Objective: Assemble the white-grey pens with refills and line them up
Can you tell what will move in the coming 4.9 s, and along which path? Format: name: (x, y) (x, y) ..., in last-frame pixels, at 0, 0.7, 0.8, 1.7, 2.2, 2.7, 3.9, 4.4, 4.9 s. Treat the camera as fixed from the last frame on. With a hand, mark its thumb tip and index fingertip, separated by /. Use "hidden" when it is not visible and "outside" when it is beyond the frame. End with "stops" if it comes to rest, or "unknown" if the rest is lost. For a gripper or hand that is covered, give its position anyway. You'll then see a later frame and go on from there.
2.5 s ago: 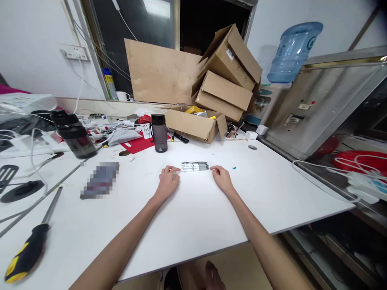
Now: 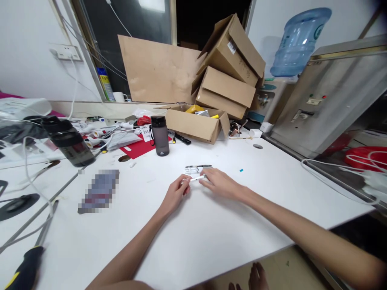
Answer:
grey pen grip section: hidden (210, 181) (210, 181) (211, 177) (212, 175) (218, 170) stops
right hand: (200, 181)/(200, 178) (205, 180)/(202, 181) (206, 179)/(203, 182) (209, 179)/(207, 176) (211, 177)/(209, 176) (215, 170)/(213, 168) stops

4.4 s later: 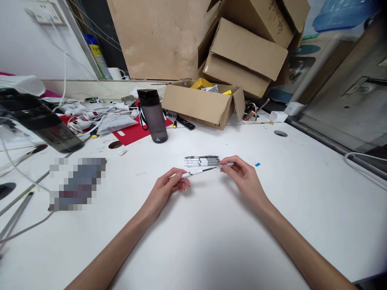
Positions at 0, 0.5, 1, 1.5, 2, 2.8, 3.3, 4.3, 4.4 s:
white-grey pen: (192, 173) (193, 182) (186, 177) (191, 175) (186, 167) (190, 174) stops
grey pen grip section: (227, 164) (223, 166) (232, 160) (219, 173) (226, 171) (226, 167) (232, 165) (229, 166) (228, 167)
black ink refill: (208, 169) (208, 175) (206, 170) (207, 171) (213, 161) (211, 161) (218, 153) (213, 156) (213, 157)
left hand: (183, 172)/(188, 176) (192, 182)/(198, 180) (187, 176)/(193, 175) (187, 176)/(192, 176) (177, 168)/(182, 174) (182, 171)/(188, 184) stops
right hand: (224, 165)/(221, 165) (221, 167)/(218, 164) (231, 159)/(229, 157) (222, 166)/(218, 175) (232, 160)/(228, 171) (229, 163)/(223, 162) (237, 155)/(230, 164) (232, 160)/(226, 161) (230, 160)/(225, 161)

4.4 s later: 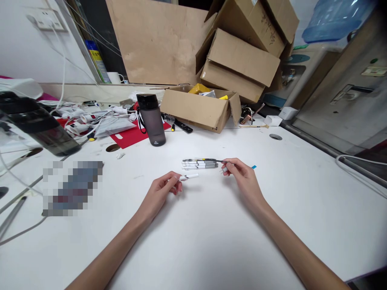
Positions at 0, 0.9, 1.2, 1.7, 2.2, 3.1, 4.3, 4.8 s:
white-grey pen: (188, 176) (187, 175) (185, 173) (187, 173) (191, 177) (189, 175) (196, 183) (195, 181)
grey pen grip section: (226, 169) (225, 170) (227, 172) (225, 174) (214, 179) (227, 165) (212, 182) (211, 180)
black ink refill: (210, 160) (211, 161) (212, 165) (209, 168) (206, 175) (205, 171) hidden hidden
left hand: (180, 174)/(184, 185) (179, 174)/(183, 183) (177, 172)/(181, 181) (179, 173)/(183, 182) (185, 178)/(188, 179) (182, 176)/(186, 177) (189, 182)/(191, 182) (188, 180)/(190, 181)
right hand: (227, 163)/(222, 164) (228, 162)/(223, 165) (230, 161)/(226, 172) (227, 163)/(224, 173) (216, 171)/(211, 179) (227, 164)/(223, 162) (214, 173)/(210, 180) (215, 173)/(208, 180)

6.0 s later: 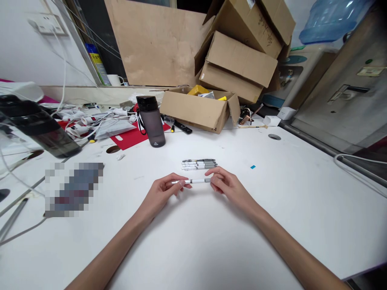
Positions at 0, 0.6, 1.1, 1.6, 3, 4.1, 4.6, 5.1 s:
white-grey pen: (195, 181) (196, 182) (196, 182) (189, 193) (240, 177) (239, 174) (237, 176) (212, 173)
grey pen grip section: (209, 180) (209, 181) (208, 181) (197, 209) (230, 190) (228, 186) (226, 187) (220, 181)
right hand: (211, 177)/(207, 178) (212, 176)/(207, 180) (211, 176)/(207, 179) (201, 187)/(196, 192) (251, 155)/(253, 157) (252, 153)/(251, 153) (252, 155)/(252, 154) (215, 175)/(210, 173)

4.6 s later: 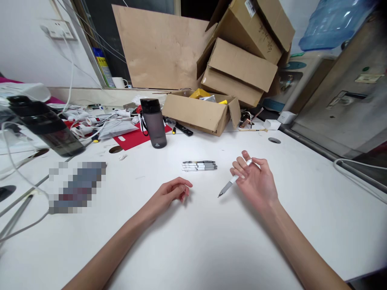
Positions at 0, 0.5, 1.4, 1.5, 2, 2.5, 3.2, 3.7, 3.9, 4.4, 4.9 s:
white-grey pen: (236, 177) (211, 174) (196, 174) (196, 175) (196, 178) (197, 200) (198, 202) stops
grey pen grip section: (225, 188) (219, 183) (209, 174) (209, 175) (211, 177) (214, 197) (214, 200) stops
white-grey pen: (197, 169) (197, 169) (197, 169) (197, 169) (197, 169) (197, 169) (197, 169) (197, 169) (197, 169) (200, 169) (196, 180)
grey pen grip section: (210, 168) (210, 168) (210, 168) (210, 168) (210, 168) (210, 168) (210, 168) (210, 168) (210, 168) (215, 169) (212, 181)
left hand: (188, 185)/(192, 188) (190, 187)/(194, 185) (179, 173)/(179, 177) (180, 174)/(178, 179) (184, 180)/(184, 178) (183, 206)/(189, 199) (184, 209)/(190, 201) (175, 173)/(179, 168) (176, 171)/(178, 166) (179, 175)/(180, 165) (185, 184)/(185, 178)
right hand: (250, 157)/(251, 156) (215, 176)/(210, 174) (219, 172)/(218, 181) (219, 172)/(222, 185) (216, 174)/(211, 177) (219, 199)/(214, 198) (218, 204)/(213, 200) (226, 174)/(221, 170) (223, 177)/(219, 168) (221, 174)/(220, 167) (211, 181)/(208, 186)

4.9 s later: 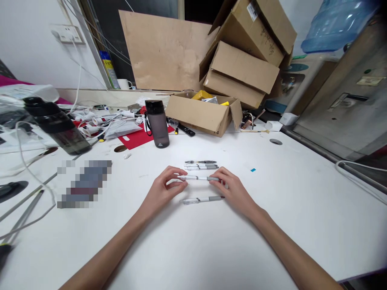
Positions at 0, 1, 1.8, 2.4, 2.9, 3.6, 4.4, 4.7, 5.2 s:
white-grey pen: (197, 178) (200, 183) (196, 179) (196, 181) (196, 179) (195, 179) (191, 173) (191, 174) (192, 177)
grey pen grip section: (213, 179) (212, 181) (211, 178) (209, 181) (214, 178) (220, 174) (229, 167) (227, 169) (219, 179)
left hand: (187, 182)/(187, 176) (188, 182)/(192, 187) (186, 177)/(186, 187) (185, 177)/(192, 181) (186, 178)/(193, 179) (186, 176)/(191, 184) (181, 173)/(187, 177) stops
right hand: (212, 180)/(209, 184) (217, 181)/(214, 190) (212, 180)/(209, 182) (212, 179)/(207, 184) (211, 180)/(207, 177) (216, 174)/(213, 172) (228, 164)/(226, 166) (225, 166)/(221, 168) (219, 169)/(213, 181)

